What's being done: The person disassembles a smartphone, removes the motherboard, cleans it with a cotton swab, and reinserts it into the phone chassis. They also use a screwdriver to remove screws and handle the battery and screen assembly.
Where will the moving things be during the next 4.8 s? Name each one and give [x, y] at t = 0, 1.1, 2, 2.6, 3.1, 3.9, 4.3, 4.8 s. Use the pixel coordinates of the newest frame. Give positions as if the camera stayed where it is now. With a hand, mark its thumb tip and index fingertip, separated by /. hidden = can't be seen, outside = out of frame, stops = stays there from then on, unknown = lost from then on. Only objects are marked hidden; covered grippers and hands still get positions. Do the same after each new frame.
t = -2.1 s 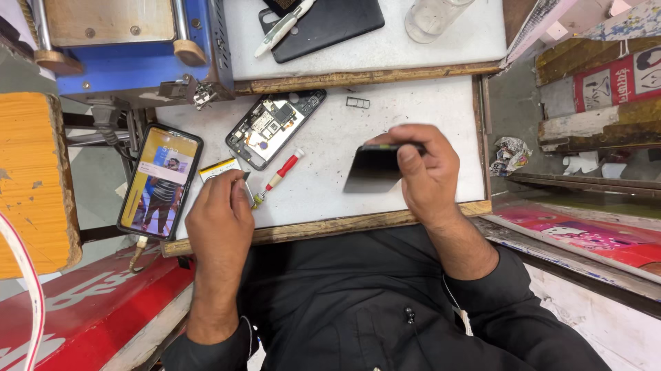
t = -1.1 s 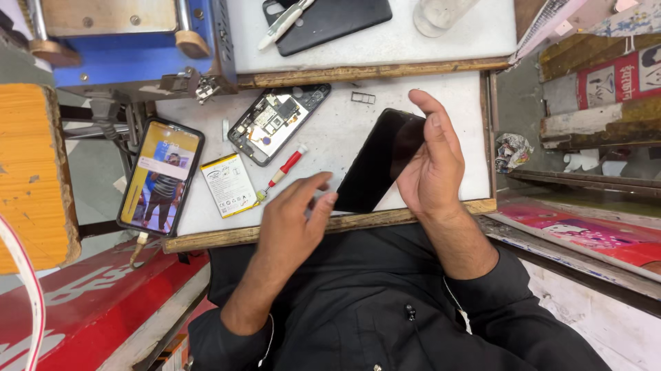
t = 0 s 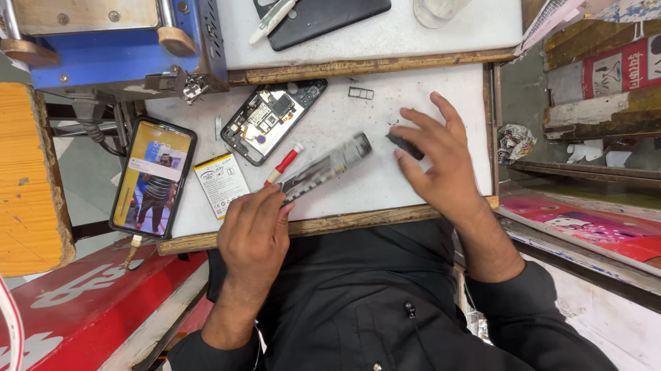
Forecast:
phone screen and chassis assembly: [322, 170] [348, 173] stops
white and yellow battery: [222, 184] [222, 184] [222, 184] [220, 173] [223, 169] [228, 163] stops
red screwdriver: [283, 165] [295, 149] [307, 125] stops
phone back housing with silver interior: [272, 120] [272, 120] [272, 120] [274, 117] [278, 111] [288, 107] stops
phone motherboard: [272, 112] [272, 112] [272, 112] [275, 111] [280, 105] [274, 110] [273, 118] [354, 116]
left hand: [287, 201]/[279, 192] [285, 173]/[279, 154] [288, 187]/[249, 146] [255, 200]/[226, 173] [265, 157]/[251, 133] [286, 129]/[265, 93] [271, 124]/[260, 101] [340, 122]/[345, 100]
right hand: [397, 155]/[394, 131] [387, 193]/[390, 147] [389, 189]/[398, 141] [450, 153]/[450, 125] [433, 154]/[434, 133] [441, 151]/[439, 131] [439, 152]/[435, 134] [447, 148]/[449, 128]

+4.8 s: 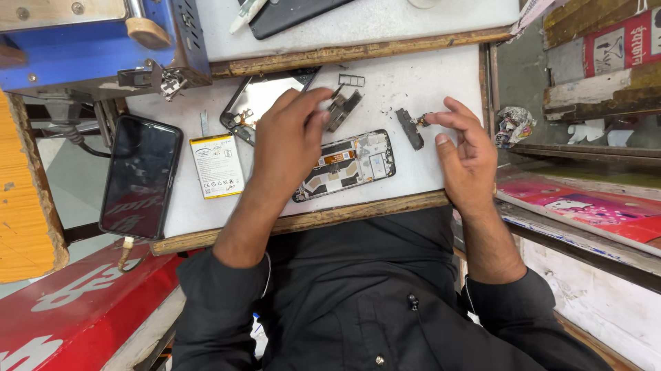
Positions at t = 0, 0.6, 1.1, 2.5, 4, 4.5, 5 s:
small charging port board: [423, 121] [424, 121] [382, 136] [379, 127] [378, 121] [375, 122] [375, 132]
left hand: [325, 115]/[329, 92] [191, 180]/[186, 165] [220, 165]/[213, 149] [341, 145]/[334, 119] unknown
right hand: [439, 136]/[439, 115] [425, 127]/[430, 119] [380, 140]/[373, 119] [393, 133]/[384, 99] [398, 119]/[383, 93] [396, 119]/[379, 94] [391, 131]/[376, 102]

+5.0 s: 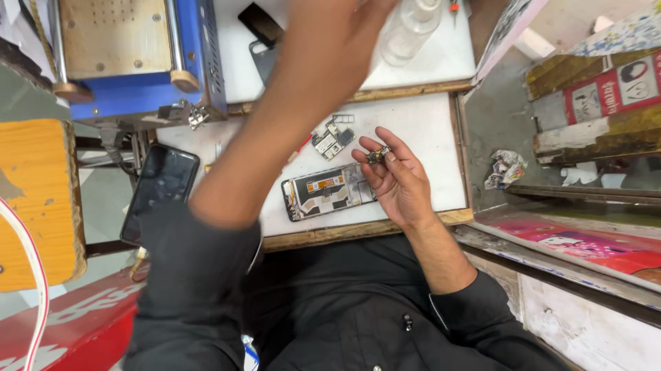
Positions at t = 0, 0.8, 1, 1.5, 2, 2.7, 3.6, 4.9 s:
small charging port board: [378, 155] [364, 199] [377, 201] hidden hidden [397, 202] hidden hidden
white toothbrush: hidden [344, 188] [363, 190] [359, 214] [369, 212] [362, 181] [372, 224] [381, 214]
left hand: outside [359, 207]/[361, 203] [355, 219]/[346, 197] [332, 240]/[367, 214] [337, 239]/[371, 215] [382, 206]/[384, 197] [359, 245]/[380, 212] [356, 245]/[380, 214]
right hand: [391, 153]/[379, 130] [387, 186]/[357, 160] [421, 154]/[385, 134] [420, 152]/[385, 153] [430, 153]/[396, 160] [451, 162]/[412, 140] [453, 153]/[417, 152] [456, 151]/[412, 151]

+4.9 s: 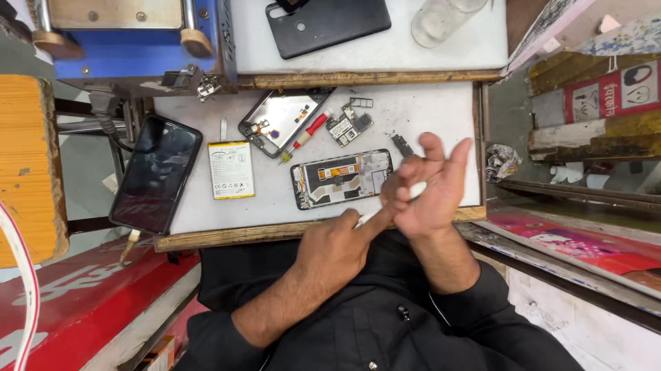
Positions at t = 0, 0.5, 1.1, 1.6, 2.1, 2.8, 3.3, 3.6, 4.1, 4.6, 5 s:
white toothbrush: [387, 206] [389, 204] [369, 215] [406, 188] [388, 171] [377, 216] [374, 220] [374, 220] [381, 217] [398, 209] [386, 219]
left hand: [361, 237]/[391, 206] [360, 237]/[394, 205] [362, 236]/[360, 204] [397, 208]/[387, 189] [364, 206]/[377, 171] [358, 239]/[393, 208] [355, 242]/[388, 211] [357, 244]/[391, 213] [353, 240]/[392, 215] [365, 239]/[400, 215] [367, 240]/[401, 213]
right hand: [471, 147]/[429, 144] [469, 146]/[423, 143] [475, 144]/[440, 130] [469, 150]/[422, 139] [466, 142]/[431, 133] [474, 150]/[424, 155] [477, 156]/[430, 159] [479, 153]/[430, 161] [491, 148]/[448, 155] [480, 150]/[433, 180] [496, 150]/[451, 177]

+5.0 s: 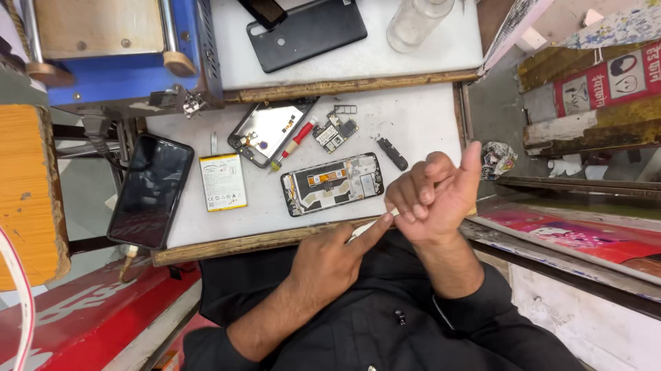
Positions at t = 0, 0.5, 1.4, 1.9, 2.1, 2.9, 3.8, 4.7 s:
small charging port board: hidden hidden [421, 204] [398, 204] [365, 201] [262, 194] [265, 207] [265, 207]
white toothbrush: [376, 222] [384, 215] [355, 57] [381, 9] stops
left hand: [359, 243]/[390, 214] [373, 240]/[399, 213] [351, 97]/[348, 60] [394, 226]/[387, 197] [379, 238]/[375, 225] [268, 205]/[264, 194] [227, 194]/[219, 199] [202, 201]/[167, 187]
right hand: [479, 147]/[434, 176] [472, 155]/[422, 176] [473, 167]/[439, 169] [467, 166]/[415, 136] [479, 198]/[416, 158] [477, 175]/[471, 183] [366, 183]/[366, 177] [353, 210]/[348, 189]

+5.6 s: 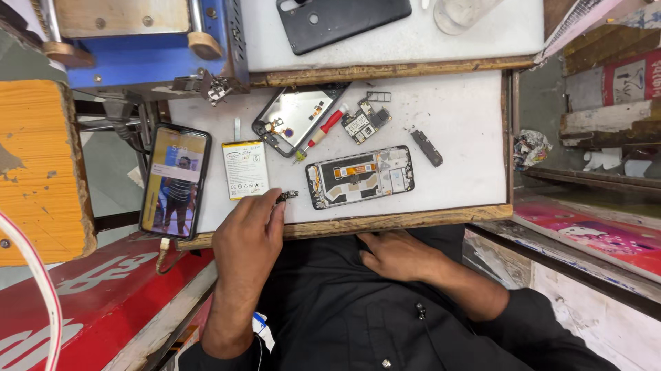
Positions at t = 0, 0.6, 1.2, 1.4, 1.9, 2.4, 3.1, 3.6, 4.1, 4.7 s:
phone motherboard: [365, 121] [365, 121] [365, 121] [365, 121] [365, 121] [379, 115] [464, 131] [450, 139] stops
small charging port board: [287, 195] [293, 191] [297, 183] [299, 186] [297, 189] [295, 192] [295, 192] [295, 192] [289, 195] [302, 194]
left hand: [281, 206]/[273, 191] [297, 197]/[294, 177] [297, 192]/[296, 171] [299, 193]/[299, 173] [325, 177]/[318, 158] [376, 143]/[355, 113] [444, 155]/[464, 129] [274, 195]/[269, 180] [290, 199]/[290, 181] [294, 192]/[297, 177]
right hand: [364, 257]/[360, 232] [355, 260]/[355, 230] [357, 254]/[369, 229] [347, 253]/[359, 220] [360, 250]/[358, 228] [360, 260]/[359, 219] [376, 227]/[366, 219] [391, 265]/[380, 232] [326, 209]/[323, 182] [321, 217]/[317, 188]

